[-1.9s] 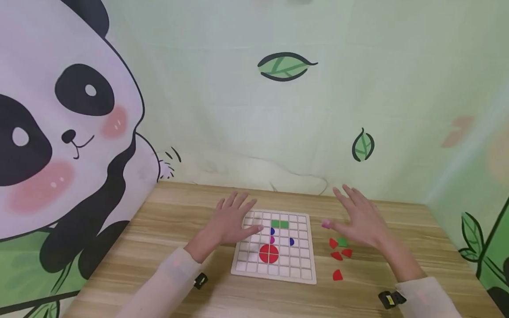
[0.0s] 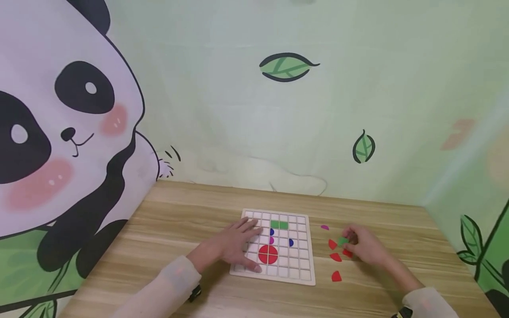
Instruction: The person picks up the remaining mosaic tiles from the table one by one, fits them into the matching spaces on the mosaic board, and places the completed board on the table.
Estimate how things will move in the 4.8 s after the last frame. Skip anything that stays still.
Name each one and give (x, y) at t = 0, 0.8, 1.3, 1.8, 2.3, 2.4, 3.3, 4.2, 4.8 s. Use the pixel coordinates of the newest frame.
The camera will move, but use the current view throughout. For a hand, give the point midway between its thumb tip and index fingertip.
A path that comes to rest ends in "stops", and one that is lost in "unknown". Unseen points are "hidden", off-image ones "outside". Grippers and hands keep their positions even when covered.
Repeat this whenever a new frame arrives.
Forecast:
green square tile: (342, 241) (306, 225) (294, 224) stops
right hand: (332, 235) (300, 218) (288, 216) (287, 218) (287, 219) (290, 217) (314, 220) (316, 222) (317, 225)

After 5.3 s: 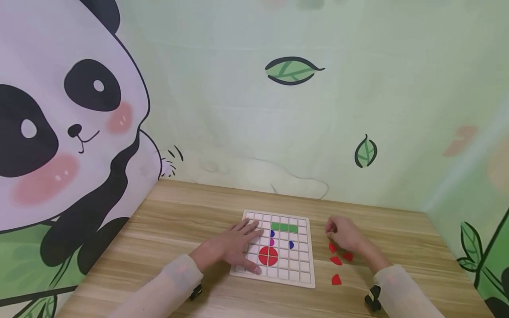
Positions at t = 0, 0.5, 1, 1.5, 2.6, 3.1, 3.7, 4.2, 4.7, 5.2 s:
magenta semicircle tile: hidden (329, 235) (328, 235) (328, 234) (293, 235) stops
right hand: (318, 227) (320, 230) (320, 230) (317, 229) (288, 227) (286, 229) (293, 224) (317, 230) (322, 241) (320, 238)

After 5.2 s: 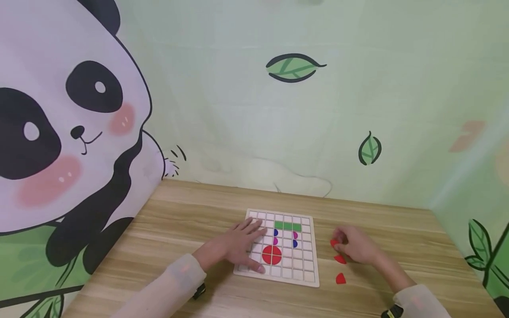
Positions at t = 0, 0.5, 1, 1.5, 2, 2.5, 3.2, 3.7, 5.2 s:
red quarter-circle tile: (334, 243) (314, 238) (293, 244) (288, 252) stops
right hand: (323, 237) (306, 231) (287, 234) (283, 242) (282, 243) (285, 239) (310, 229) (318, 233) (288, 229)

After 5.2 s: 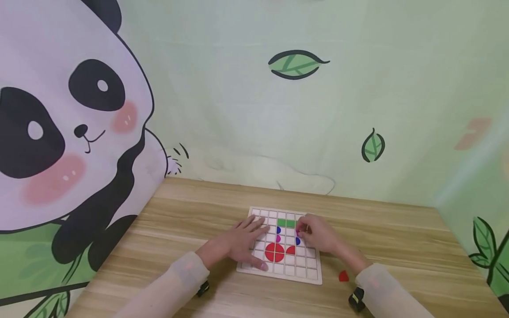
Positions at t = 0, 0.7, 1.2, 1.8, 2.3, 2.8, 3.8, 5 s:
red quarter-circle tile: (342, 256) (342, 256) (342, 256) (342, 256) (342, 256) (342, 256) (343, 257) (316, 248)
right hand: (290, 227) (290, 228) (293, 227) (294, 224) (320, 225) (335, 243) (333, 248) (306, 237)

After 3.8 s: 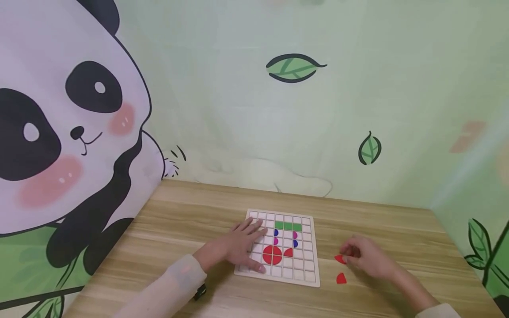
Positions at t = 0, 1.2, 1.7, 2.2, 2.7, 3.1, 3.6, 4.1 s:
red quarter-circle tile: (340, 259) (314, 250) (293, 257) (290, 260) stops
right hand: (331, 250) (304, 239) (288, 247) (284, 249) (283, 251) stops

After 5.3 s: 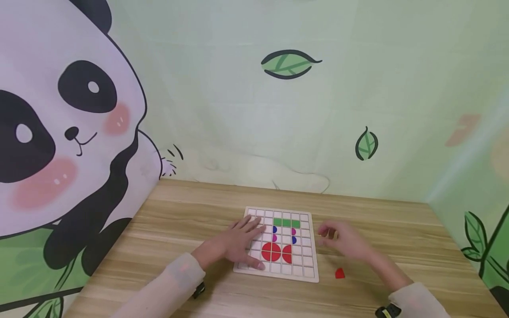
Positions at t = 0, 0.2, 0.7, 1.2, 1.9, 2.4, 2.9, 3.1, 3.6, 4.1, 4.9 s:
red quarter-circle tile: (350, 251) (350, 251) (351, 250) (351, 249) (351, 246) (332, 243) (304, 245) (303, 250) (306, 252) (304, 248) (296, 250)
right hand: (310, 232) (324, 231) (341, 242) (342, 244) (338, 235) (321, 233) (298, 235) (295, 239) (297, 245) (295, 241) (290, 240)

